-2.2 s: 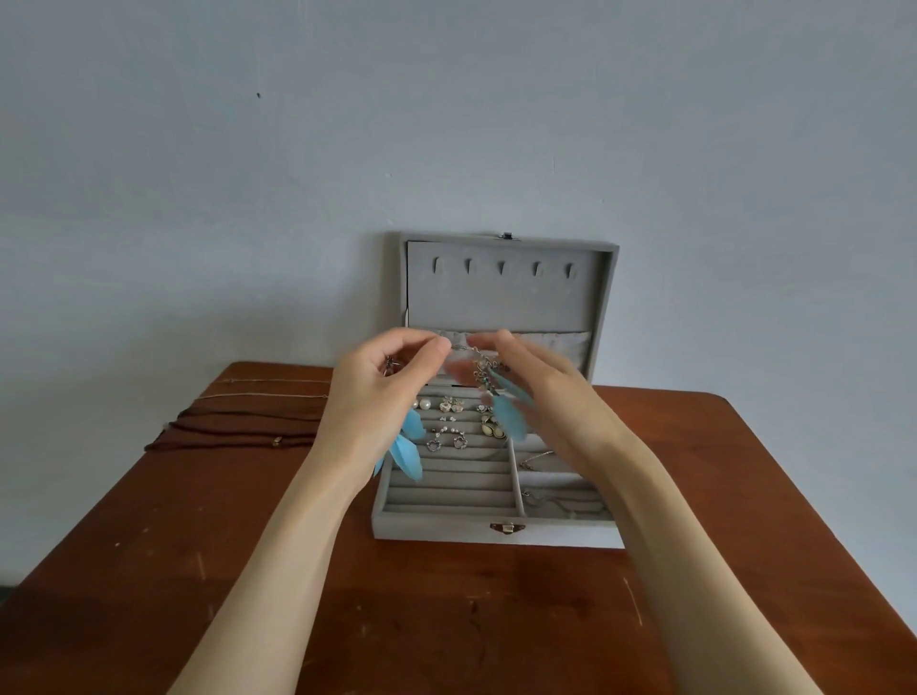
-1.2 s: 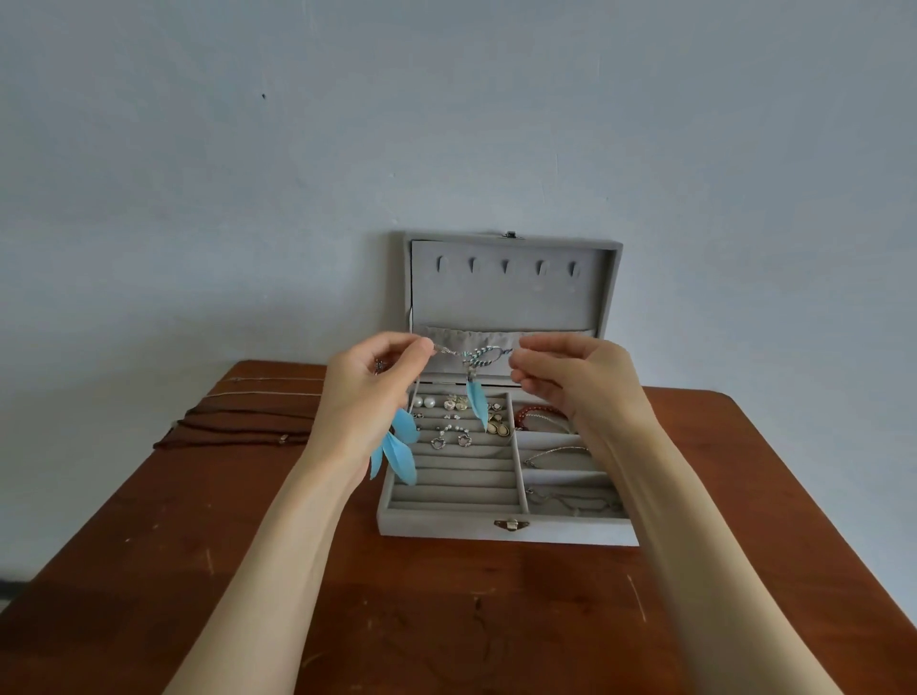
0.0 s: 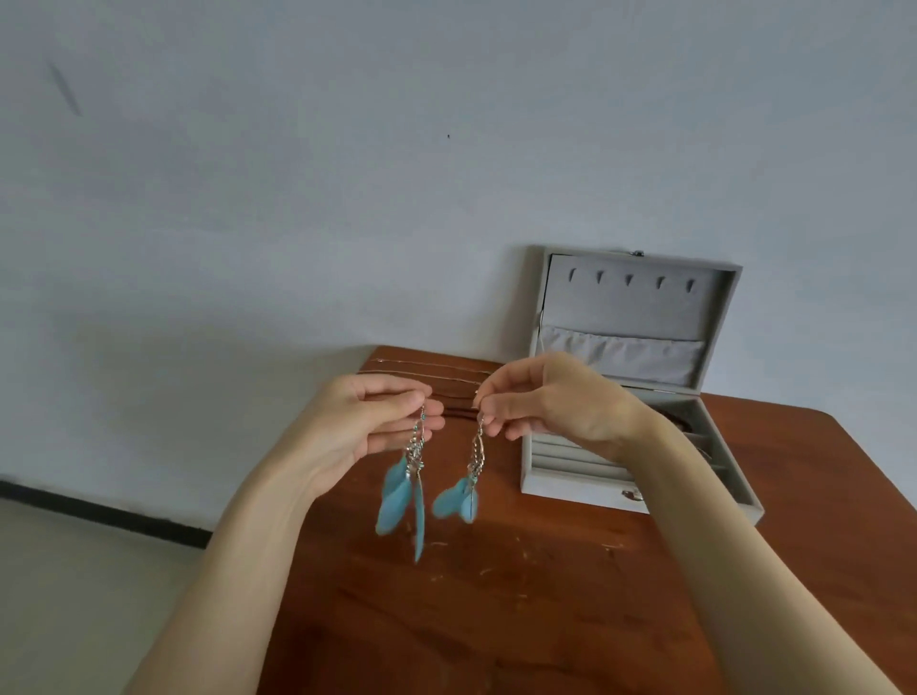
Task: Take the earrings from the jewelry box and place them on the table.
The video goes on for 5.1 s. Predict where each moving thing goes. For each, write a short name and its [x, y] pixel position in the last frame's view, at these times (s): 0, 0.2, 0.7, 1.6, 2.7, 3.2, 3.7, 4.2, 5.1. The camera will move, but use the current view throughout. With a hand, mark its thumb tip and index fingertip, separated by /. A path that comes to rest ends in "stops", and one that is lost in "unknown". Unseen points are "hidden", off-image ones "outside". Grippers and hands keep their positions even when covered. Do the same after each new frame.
blue feather earring: [405, 483] [384, 470] [346, 494] [345, 463] stops
blue feather earring: [466, 483] [449, 492] [397, 525] [407, 455] stops
white pearl stud earring: [539, 391] [539, 391] [539, 391] [539, 391] hidden hidden [438, 425] stops
white pearl stud earring: [550, 392] [550, 392] [550, 392] [550, 392] [550, 395] [504, 409] [454, 425] stops
left hand: [423, 402]/[432, 392] [394, 404]/[400, 408] [365, 426]/[368, 431] [368, 382]/[374, 383] [535, 388]/[539, 385] [470, 407]/[471, 403] [440, 423]/[444, 415] [440, 423]/[445, 415] [562, 378]/[570, 363]
right hand: [477, 410]/[474, 412] [459, 432]/[453, 439] [390, 460]/[383, 453] [399, 392]/[394, 398] [551, 384]/[545, 381] [488, 408]/[490, 401] [450, 410]/[449, 408] [444, 411]/[441, 406] [592, 390]/[572, 379]

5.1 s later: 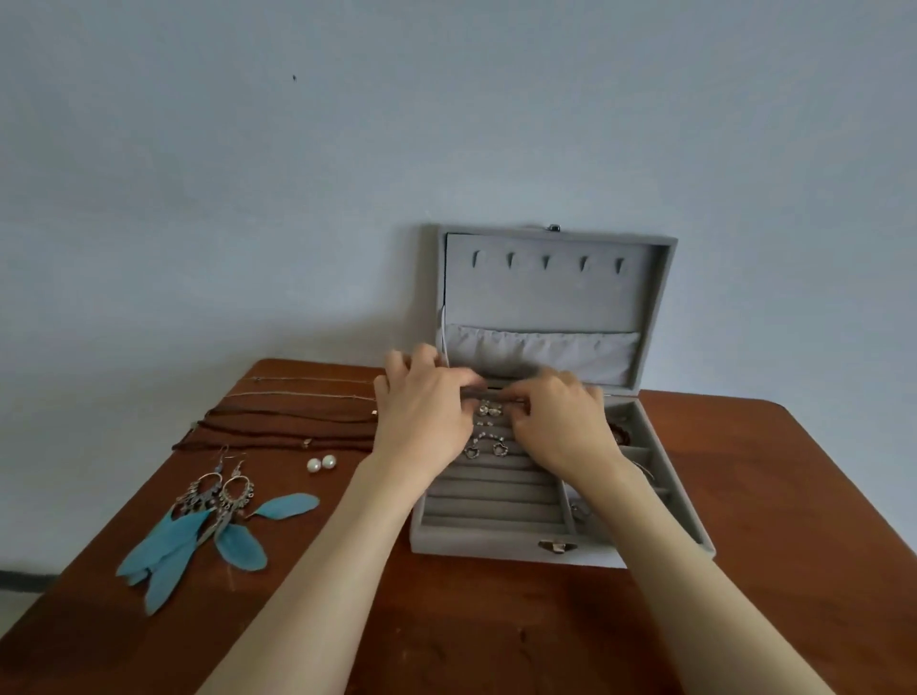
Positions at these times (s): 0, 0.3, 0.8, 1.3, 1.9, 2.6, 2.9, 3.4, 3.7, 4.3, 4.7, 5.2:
gold flower earring: [482, 411] [483, 411] [429, 429] [365, 449] [368, 467] [369, 464] [369, 463] [369, 463] [369, 463] [369, 463] [369, 463] hidden
gold flower earring: [496, 410] [495, 413] [454, 428] [403, 447] [378, 470] stops
round crystal stud earring: [521, 411] [521, 411] [521, 411] [521, 411] [521, 411] [521, 411] [521, 411] [525, 415] [522, 416] [469, 391] [290, 443] [278, 469]
round crystal stud earring: [532, 412] [532, 412] [532, 412] [532, 412] [532, 412] [532, 412] [532, 412] [535, 417] [530, 418] [515, 393] [327, 445] [286, 469]
left hand: [475, 388]/[486, 368] [480, 396]/[497, 374] [484, 401]/[481, 404] [377, 441]/[374, 437] [373, 453]/[383, 451] [505, 395]/[515, 386] [517, 395]/[522, 386] [522, 399]/[521, 394] [522, 404]/[521, 402] [471, 383]/[473, 390] [290, 439]/[290, 439] [269, 457]/[277, 467]
right hand: [513, 399]/[492, 386] [508, 398]/[494, 391] [488, 408]/[496, 414] [402, 431]/[405, 440] [384, 439]/[375, 441] [543, 382]/[528, 383] [542, 399]/[524, 396] [538, 405]/[525, 411] [530, 406]/[524, 414] [518, 382]/[515, 397] [330, 430]/[328, 443] [288, 447]/[286, 457]

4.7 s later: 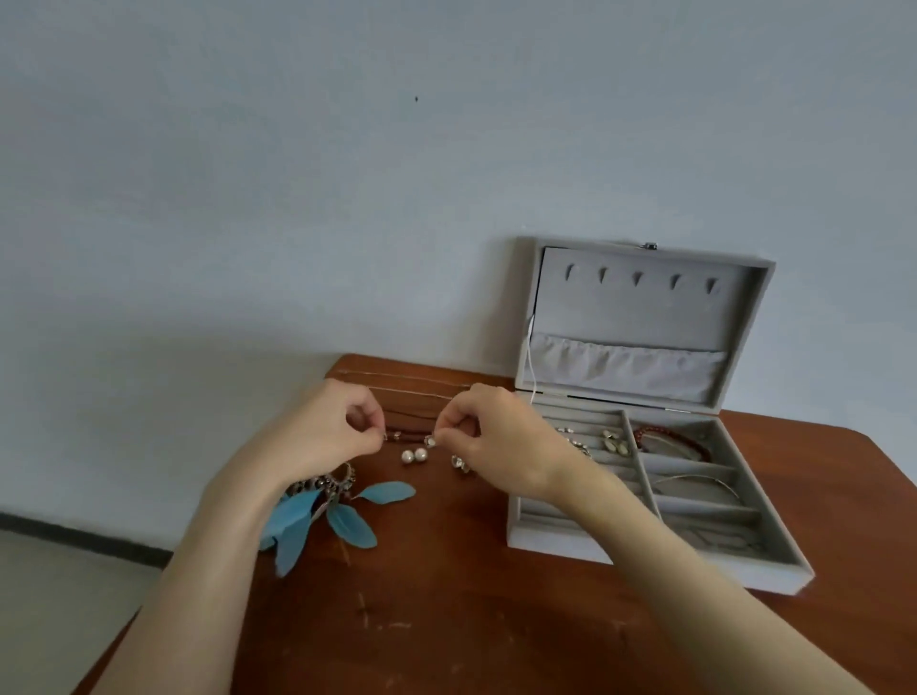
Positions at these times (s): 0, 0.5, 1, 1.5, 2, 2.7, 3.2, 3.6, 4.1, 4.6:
round crystal stud earring: [390, 436] [374, 459] stops
round crystal stud earring: [430, 440] [381, 459] stops
small silver stud earring: hidden hidden hidden hidden hidden hidden [526, 412] [531, 419] [527, 419] [418, 456]
small silver stud earring: hidden hidden hidden hidden hidden [527, 427] [538, 432] [556, 420] [563, 419] [475, 456]
left hand: [390, 432]/[392, 431] [367, 447]/[374, 457] [377, 424]/[387, 424] [506, 420]/[520, 403] [522, 401]/[529, 406] [512, 394]/[520, 396] [521, 395]/[526, 396] [531, 400]/[529, 416] [531, 407]/[523, 417] [419, 445]/[423, 456]
right hand: [433, 426]/[429, 438] [383, 439]/[378, 448] [396, 427]/[392, 433] [568, 410]/[553, 413] [547, 413]/[517, 406] [541, 414]/[520, 409] [532, 421]/[538, 424] [552, 410]/[552, 415] [559, 412]/[559, 417] [467, 449]/[470, 459]

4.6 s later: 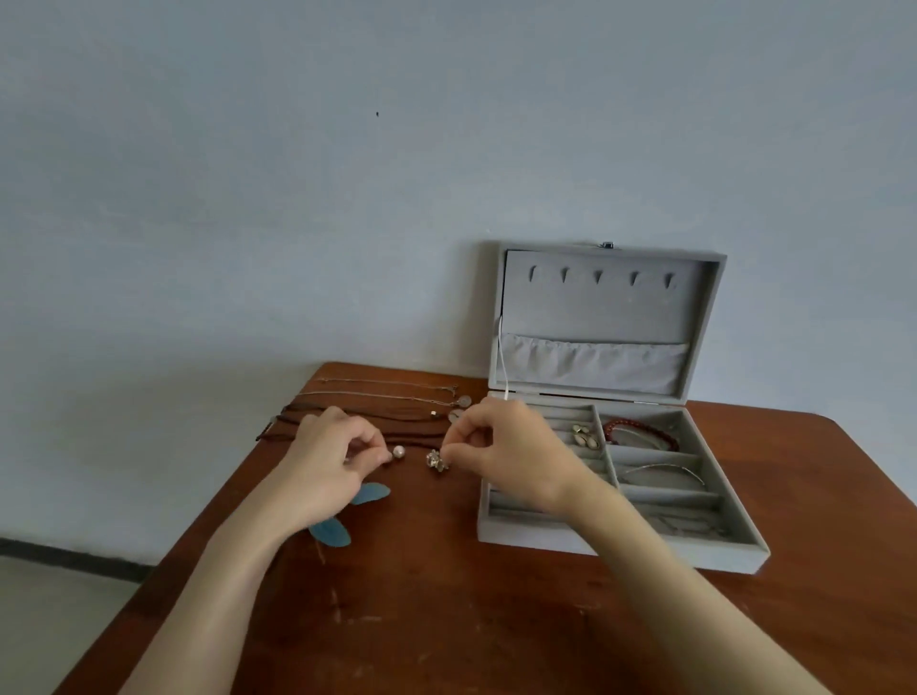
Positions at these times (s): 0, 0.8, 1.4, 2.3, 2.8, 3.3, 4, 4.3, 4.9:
small silver stud earring: [390, 456] [340, 480] stops
small silver stud earring: [443, 453] [347, 482] stops
small rhinestone stud earring: hidden [532, 427] [532, 427] [532, 427] [532, 429] [534, 428] [531, 414] [472, 415] [397, 472]
small rhinestone stud earring: hidden [541, 428] [541, 428] [541, 428] [541, 430] [553, 428] [556, 414] [526, 418] [413, 472]
left hand: [392, 445]/[395, 456] [345, 459]/[343, 465] [384, 414]/[393, 412] [528, 411]/[539, 405] [530, 415]/[537, 411] [538, 413]/[532, 414] [528, 399]/[527, 406] [471, 407]/[469, 416] [401, 453]/[397, 457]
right hand: [435, 447]/[438, 456] [345, 458]/[347, 463] [456, 414]/[448, 426] [550, 416]/[532, 410] [541, 412]/[536, 421] [551, 409]/[547, 419] [553, 404]/[551, 413] [524, 406]/[521, 420] [406, 449]/[408, 450]

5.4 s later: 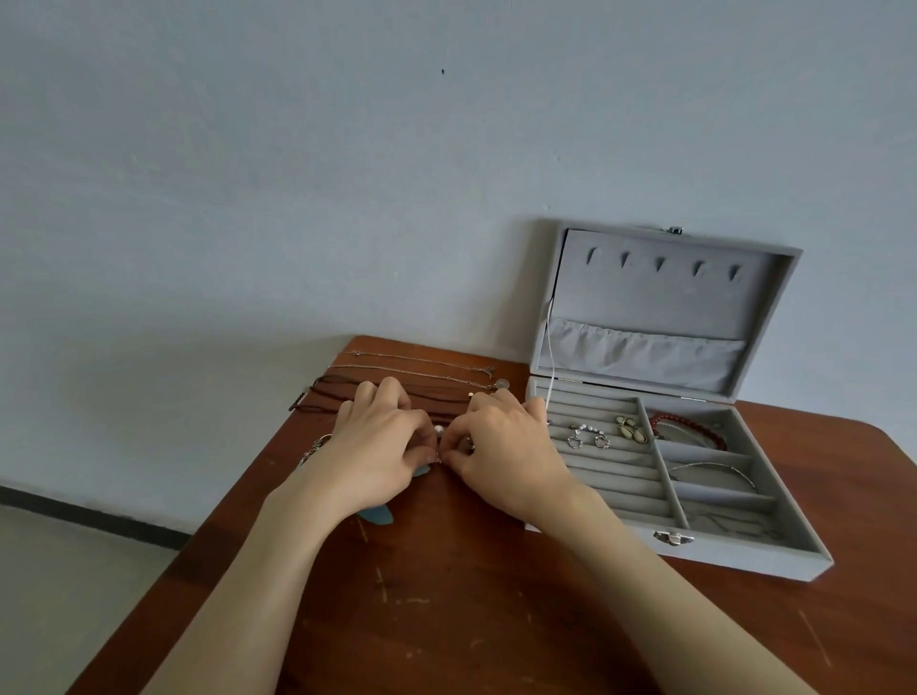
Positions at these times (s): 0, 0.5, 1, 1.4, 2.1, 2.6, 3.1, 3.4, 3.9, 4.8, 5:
cream teardrop earring: [626, 430] [626, 430] [626, 430] [626, 429] [608, 393] [483, 494] [485, 480] [486, 479] hidden hidden hidden
cream teardrop earring: [638, 433] [636, 432] [634, 431] [633, 430] [647, 411] [517, 503] [498, 477] [499, 477] hidden hidden hidden
left hand: [442, 438]/[437, 436] [534, 427]/[546, 417] [629, 416]/[629, 392] [631, 415]/[624, 401] [597, 368]/[598, 372] [485, 459]/[487, 464] [479, 444]/[486, 453] [492, 444]/[492, 444] [557, 404]/[573, 403] [546, 397]/[551, 389] [556, 410]/[553, 405]
right hand: [437, 433]/[432, 434] [595, 407]/[589, 412] [643, 408]/[623, 402] [626, 412]/[622, 420] [628, 383]/[628, 389] [495, 474]/[496, 488] [498, 439]/[488, 440] [495, 439]/[486, 437] [601, 397]/[583, 397] [551, 414]/[547, 412] [556, 406]/[553, 408]

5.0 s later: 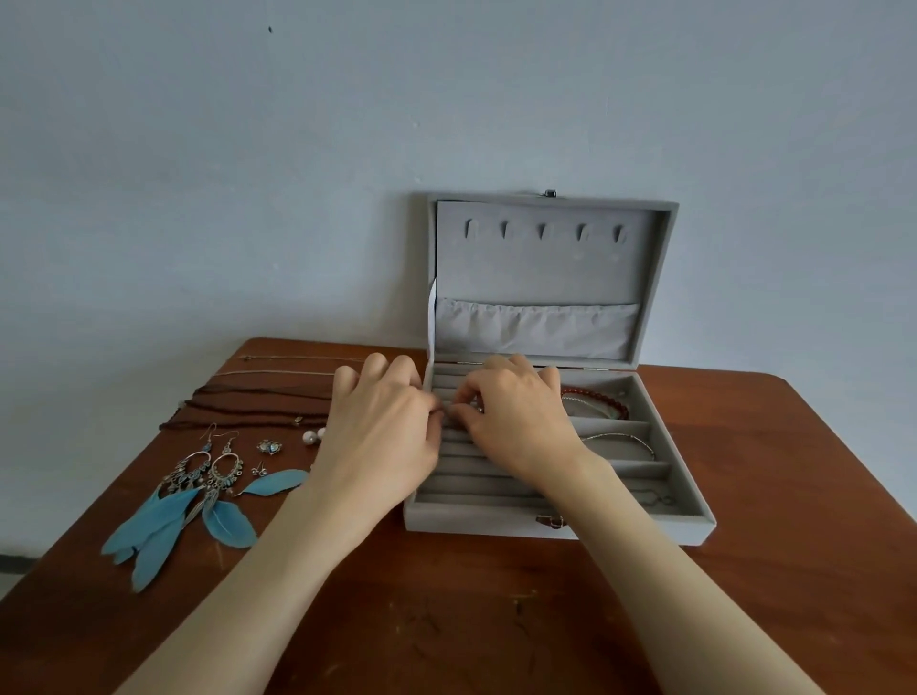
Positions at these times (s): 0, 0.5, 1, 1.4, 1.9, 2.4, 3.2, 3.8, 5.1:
tiny stud earring: [440, 410] [448, 420] [438, 394] [295, 432] [252, 481] [283, 495] [315, 498] hidden hidden
tiny stud earring: [450, 410] [487, 372] [469, 379] [378, 437] [283, 499] [316, 500] [322, 494] hidden hidden
silver ring drop earring: [474, 423] [474, 423] [474, 423] [474, 423] [474, 423] [474, 423] [474, 423] [474, 423] [440, 358]
silver ring drop earring: [495, 422] [495, 422] [495, 422] [495, 422] [495, 422] [495, 422] [495, 422] [495, 422] [485, 392]
left hand: [444, 397]/[447, 391] [450, 397]/[447, 406] [448, 383]/[437, 390] [301, 430]/[304, 420] [266, 467]/[264, 470] [296, 476]/[296, 474] [335, 436]/[346, 420] [479, 399]/[480, 375] [439, 350]/[449, 338]
right hand: [448, 392]/[449, 395] [484, 359]/[485, 371] [468, 368]/[469, 378] [384, 427]/[369, 435] [289, 477]/[276, 480] [310, 470]/[306, 466] [413, 411]/[406, 420] [498, 403]/[481, 395] [482, 377]/[475, 370]

